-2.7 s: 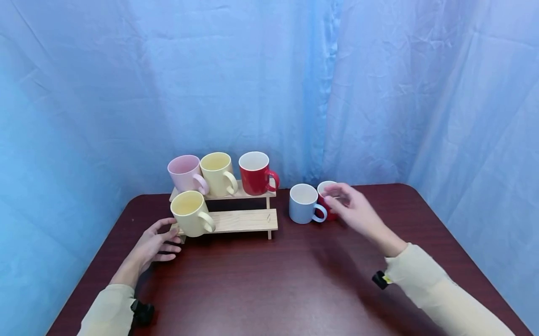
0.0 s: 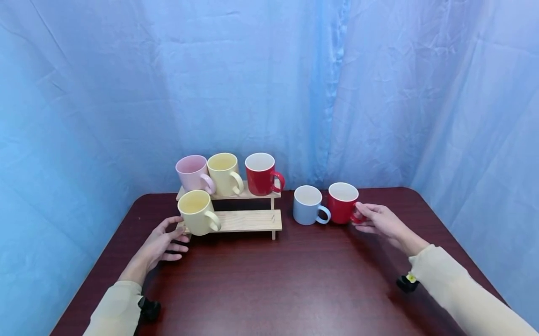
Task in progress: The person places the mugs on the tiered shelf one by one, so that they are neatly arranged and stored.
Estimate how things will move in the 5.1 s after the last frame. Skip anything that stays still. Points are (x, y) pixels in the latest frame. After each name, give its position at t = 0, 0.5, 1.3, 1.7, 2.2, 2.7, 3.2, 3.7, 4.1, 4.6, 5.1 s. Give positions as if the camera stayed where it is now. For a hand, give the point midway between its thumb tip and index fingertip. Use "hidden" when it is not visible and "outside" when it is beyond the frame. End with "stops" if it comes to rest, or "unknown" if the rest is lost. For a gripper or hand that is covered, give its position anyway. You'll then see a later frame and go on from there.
red mug with white interior: (343, 203) (348, 192) (268, 213) (240, 214) (231, 213) (227, 211) stops
right hand: (357, 208) (366, 200) (288, 217) (261, 218) (249, 213) (246, 210) (245, 213) (241, 218) (248, 213) (296, 197) (331, 189)

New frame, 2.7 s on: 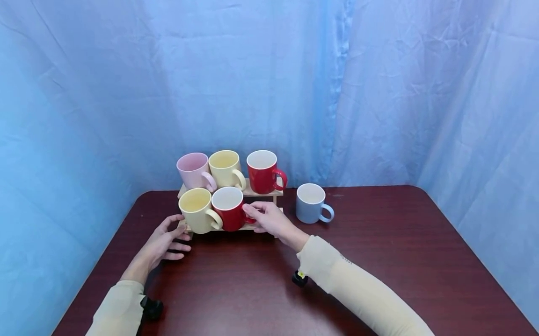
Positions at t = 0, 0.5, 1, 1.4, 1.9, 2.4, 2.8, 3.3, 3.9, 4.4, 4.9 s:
right hand: (247, 209) (247, 212) (242, 217) (250, 212) (299, 196) (334, 187) (326, 200) (324, 204) (323, 213) (324, 215) (326, 221)

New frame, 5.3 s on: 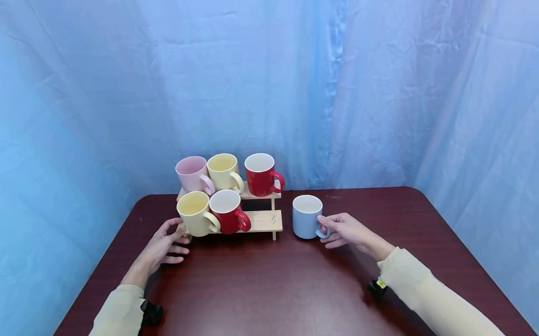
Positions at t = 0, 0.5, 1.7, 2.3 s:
light blue mug: (307, 217) (287, 215) (264, 211) (263, 211)
right hand: (324, 225) (309, 222) (285, 218) (282, 220)

